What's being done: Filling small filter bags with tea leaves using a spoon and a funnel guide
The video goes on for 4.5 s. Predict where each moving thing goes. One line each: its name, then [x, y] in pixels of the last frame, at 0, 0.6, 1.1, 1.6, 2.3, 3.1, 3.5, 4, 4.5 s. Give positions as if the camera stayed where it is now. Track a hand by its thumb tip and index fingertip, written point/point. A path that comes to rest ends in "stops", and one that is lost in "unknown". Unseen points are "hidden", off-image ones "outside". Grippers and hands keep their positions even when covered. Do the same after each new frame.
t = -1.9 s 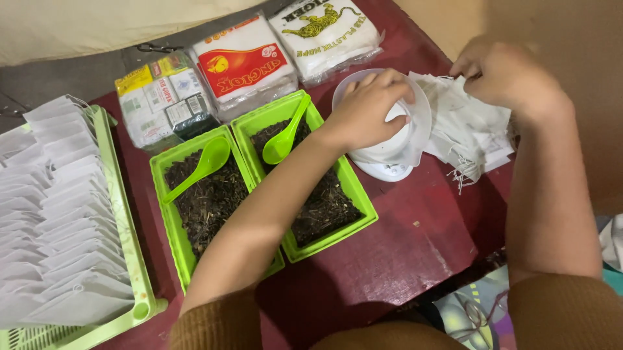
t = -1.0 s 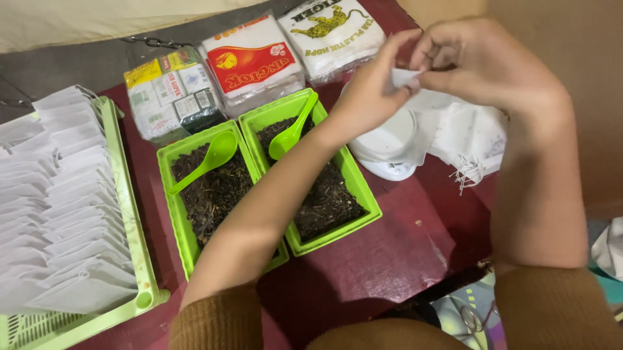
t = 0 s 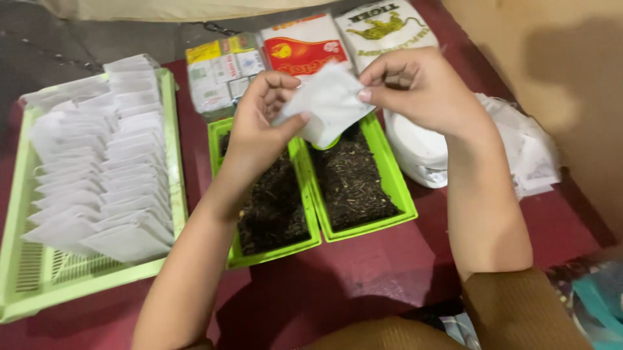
white drawstring filter bag: [326, 105] [299, 158] [304, 168] [300, 166] [310, 173] [296, 145] [298, 145] [291, 150] [299, 173]
left hand: [310, 116]/[295, 86] [298, 151]/[300, 133] [295, 167]/[289, 160] [291, 167]/[293, 164] [294, 170]/[295, 155] [297, 165]/[285, 104] [306, 183]/[289, 110] [298, 162]/[287, 110] [290, 158]/[287, 149]
right hand: [358, 99]/[357, 88] [328, 142]/[314, 138] [328, 153]/[324, 154] [318, 163]/[307, 155] [323, 161]/[315, 153] [319, 139]/[331, 142] [315, 137]/[322, 143] [309, 151]/[314, 151] [311, 157]/[324, 159]

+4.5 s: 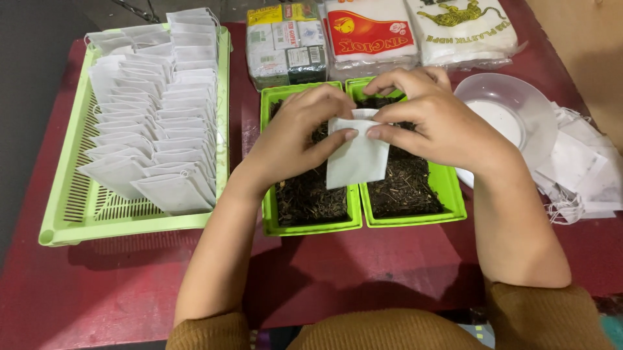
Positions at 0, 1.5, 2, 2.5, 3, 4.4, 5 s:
white drawstring filter bag: [356, 149] [361, 141] [342, 135] stops
green plastic spoon: hidden hidden [388, 112] [401, 118] [394, 121] [413, 118] [397, 98]
left hand: [354, 132]/[351, 122] [364, 162]/[369, 123] [355, 155]/[362, 117] [356, 161]/[366, 123] [356, 158]/[364, 120] [348, 157]/[361, 118] [355, 156]/[357, 128]
right hand: [371, 135]/[383, 139] [369, 150]/[362, 153] [414, 115]/[397, 96] [422, 110]/[418, 103] [400, 104]/[397, 100] [430, 88]/[423, 92] [427, 63]/[421, 70]

